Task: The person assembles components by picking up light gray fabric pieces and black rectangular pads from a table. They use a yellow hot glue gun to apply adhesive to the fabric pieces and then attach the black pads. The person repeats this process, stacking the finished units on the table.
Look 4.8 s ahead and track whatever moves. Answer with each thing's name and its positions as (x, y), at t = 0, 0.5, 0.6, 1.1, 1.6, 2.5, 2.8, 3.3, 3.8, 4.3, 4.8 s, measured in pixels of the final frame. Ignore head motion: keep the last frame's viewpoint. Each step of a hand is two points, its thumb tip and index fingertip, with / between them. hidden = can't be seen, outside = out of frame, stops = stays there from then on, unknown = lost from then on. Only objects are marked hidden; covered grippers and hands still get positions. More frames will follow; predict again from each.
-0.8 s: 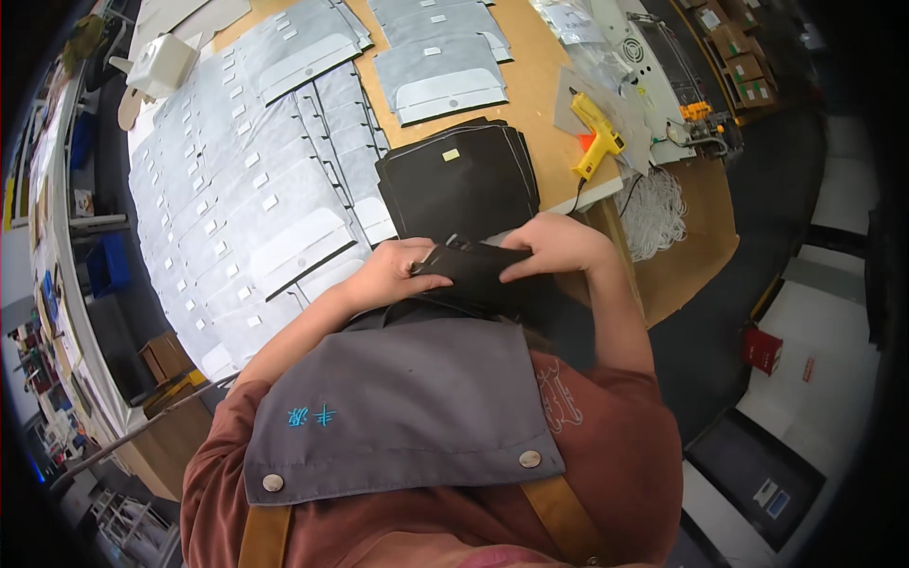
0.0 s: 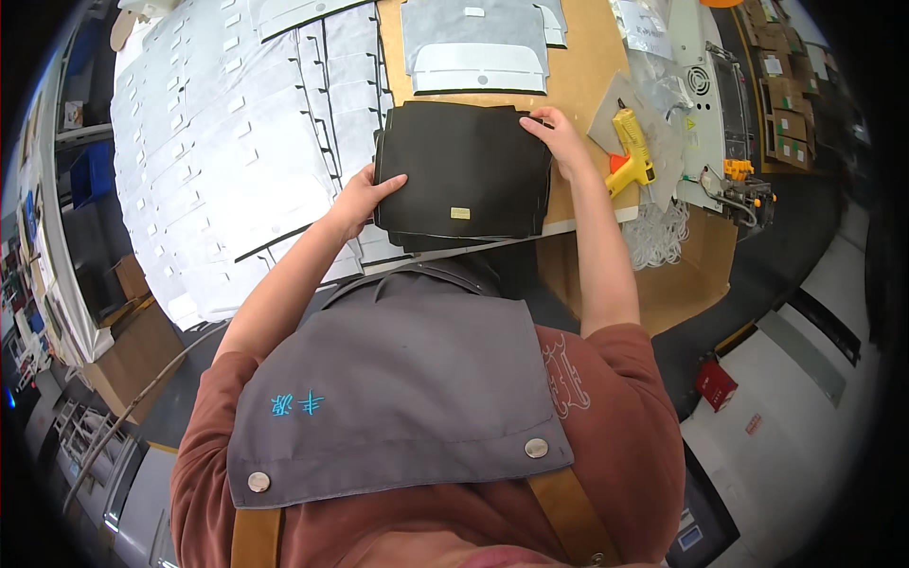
light gray fabric piece: (310, 9) (310, 9) (310, 9) (310, 9) (310, 9) (310, 9) (310, 9) (310, 9) (310, 9) outside outside
left hand: (405, 176)/(401, 173) (399, 170)/(406, 167) (403, 186)/(408, 180) (412, 220)/(407, 212) (320, 112)/(315, 115) outside outside outside outside outside outside
right hand: (519, 124)/(526, 118) (546, 148)/(542, 138) (547, 148)/(543, 139) (531, 177)/(527, 170) (490, 146)/(490, 142) (397, 151)/(396, 147) (399, 145)/(397, 142) (399, 145)/(397, 143) (397, 149)/(397, 145) stops

